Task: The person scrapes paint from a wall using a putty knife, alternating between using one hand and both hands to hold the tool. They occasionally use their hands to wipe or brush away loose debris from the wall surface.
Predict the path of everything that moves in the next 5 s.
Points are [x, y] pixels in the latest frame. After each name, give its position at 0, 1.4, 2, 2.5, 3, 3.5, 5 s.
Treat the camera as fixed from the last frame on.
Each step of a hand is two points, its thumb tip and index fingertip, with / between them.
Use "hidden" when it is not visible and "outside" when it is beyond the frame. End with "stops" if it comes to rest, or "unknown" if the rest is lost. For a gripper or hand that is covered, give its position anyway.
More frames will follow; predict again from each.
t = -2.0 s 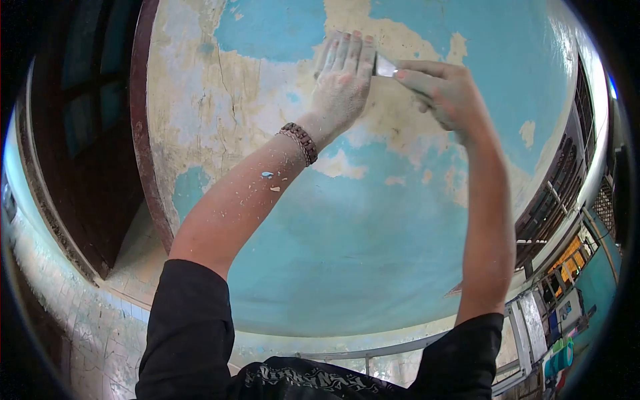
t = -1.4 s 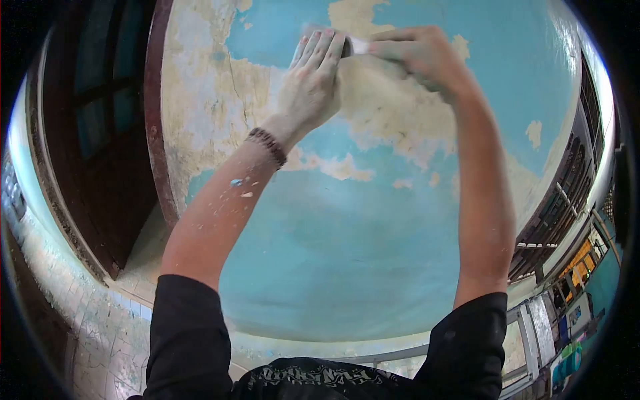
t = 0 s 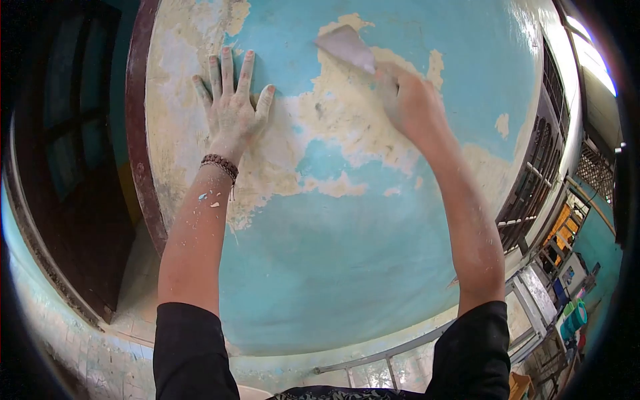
metal putty knife with wooden handle: [360, 58] [359, 36] [341, 58] [365, 103] [360, 89] [376, 54] [372, 90]
left hand: [269, 86]/[251, 50] [265, 97]/[248, 62] stops
right hand: [380, 76]/[381, 67] [373, 50]/[371, 52] [362, 84]/[358, 75] [378, 124]/[377, 111] [375, 104]/[370, 96] [387, 73]/[384, 65] [379, 112]/[374, 108]

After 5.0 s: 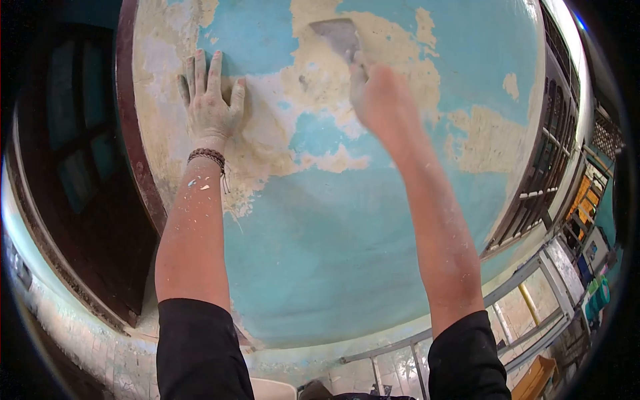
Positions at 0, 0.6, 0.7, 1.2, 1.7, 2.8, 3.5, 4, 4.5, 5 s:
metal putty knife with wooden handle: [349, 50] [337, 31] [340, 13] [335, 43] [295, 88] [337, 49] [357, 15] [371, 13] outside [346, 60]
right hand: [359, 71]/[357, 69] [344, 56]/[344, 55] [348, 41]/[347, 42] [349, 74]/[343, 61] [305, 120]/[305, 98] [377, 61]/[379, 56] [381, 14]/[380, 11] [379, 8]/[378, 7] outside [370, 70]/[362, 56]

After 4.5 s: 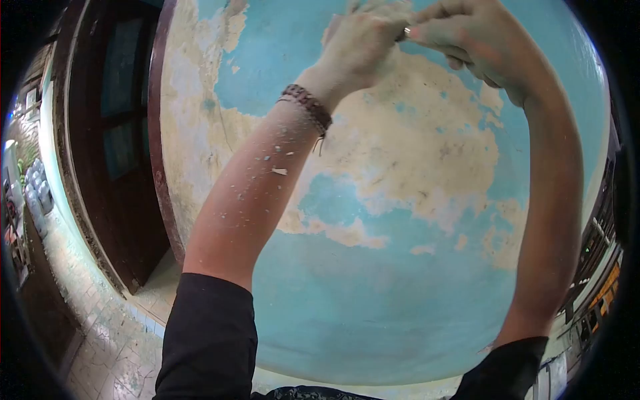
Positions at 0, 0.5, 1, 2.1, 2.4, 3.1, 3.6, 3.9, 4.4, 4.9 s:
metal putty knife with wooden handle: [398, 33] [372, 124] [323, 325] [260, 314] [266, 311] [330, 161] [333, 176] [338, 179] [319, 161] [318, 173]
left hand: [390, 34]/[419, 24] [375, 114]/[400, 99] [312, 339]/[305, 320] [269, 329]/[257, 318] [270, 324]/[268, 302] [334, 188]/[333, 188] [336, 191]/[339, 196] [341, 192]/[343, 195] [319, 184]/[321, 187] [320, 192]/[319, 196]
right hand: [424, 36]/[432, 39] [395, 147]/[390, 123] [330, 347]/[329, 343] [347, 315]/[346, 305] [288, 311]/[266, 293] [332, 142]/[325, 115] [328, 138]/[326, 123] [328, 136]/[326, 120] [318, 133]/[317, 121] [320, 136]/[321, 126]

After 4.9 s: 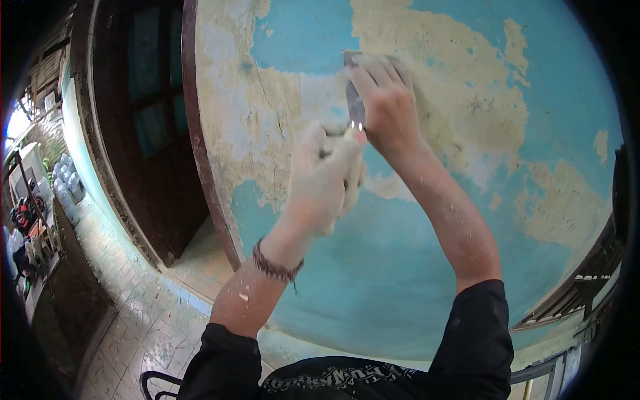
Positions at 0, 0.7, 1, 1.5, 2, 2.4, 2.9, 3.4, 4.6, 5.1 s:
metal putty knife with wooden handle: [356, 116] [353, 96] [358, 98] [359, 116] [343, 83] [342, 85] [341, 58] [343, 53] [337, 7] [345, 17]
left hand: [358, 128]/[358, 136] [355, 113]/[353, 125] [361, 116]/[356, 127] [361, 117]/[355, 128] [342, 100]/[340, 112] [341, 90]/[334, 106] [340, 67]/[333, 87] [338, 51]/[330, 71] [333, 16]/[327, 36] [342, 12]/[336, 32]
right hand: [356, 84]/[356, 76] [354, 74]/[352, 61] [358, 78]/[357, 66] [358, 78]/[356, 64] [345, 62]/[344, 51] [344, 59]/[345, 50] [344, 38]/[344, 30] [346, 36]/[349, 25] [340, 8]/outside [344, 14]/[348, 7]

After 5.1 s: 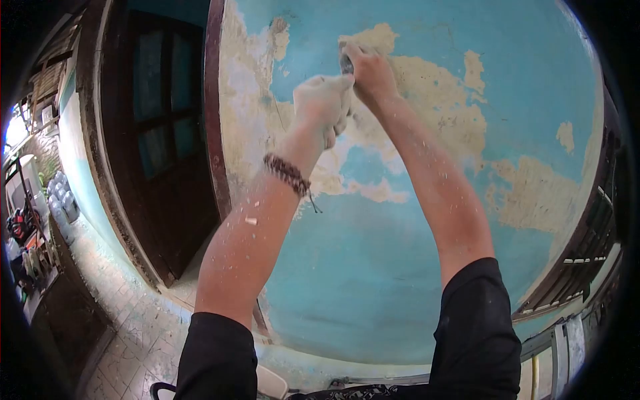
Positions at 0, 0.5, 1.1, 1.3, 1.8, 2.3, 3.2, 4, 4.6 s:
metal putty knife with wooden handle: [347, 70] [344, 132] [342, 310] [366, 301] [342, 333] [373, 380] [392, 396] [322, 336] [390, 219]
chair with beige seat and black metal backrest: [266, 385] [266, 385] [266, 385] [266, 385] [266, 385] [223, 389] outside stops
left hand: [348, 72]/[344, 85] [349, 147]/[346, 160] [336, 321]/[332, 326] [364, 314]/[358, 316] [243, 360]/[236, 355] outside outside outside [291, 310]/[294, 304]
right hand: [345, 64]/[347, 58] [347, 119]/[346, 101] [365, 349]/[365, 343] [373, 320]/[367, 322] [337, 341]/[342, 345] [371, 387]/[377, 387] outside [324, 347]/[325, 337] [382, 255]/[394, 228]

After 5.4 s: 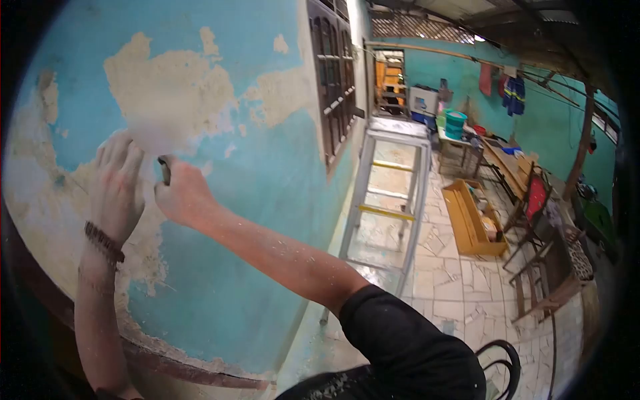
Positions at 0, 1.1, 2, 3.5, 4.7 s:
metal putty knife with wooden handle: [160, 155] [153, 74] [154, 52] [158, 59] [123, 75]
left hand: [139, 169]/[149, 139] [80, 136]/[77, 101] [58, 157]/[53, 119] [50, 164]/[40, 126] unknown
right hand: [160, 185]/[165, 159] [158, 102]/[162, 86] [154, 83]/[160, 67] [166, 87]/[169, 69] [127, 92]/[130, 70]

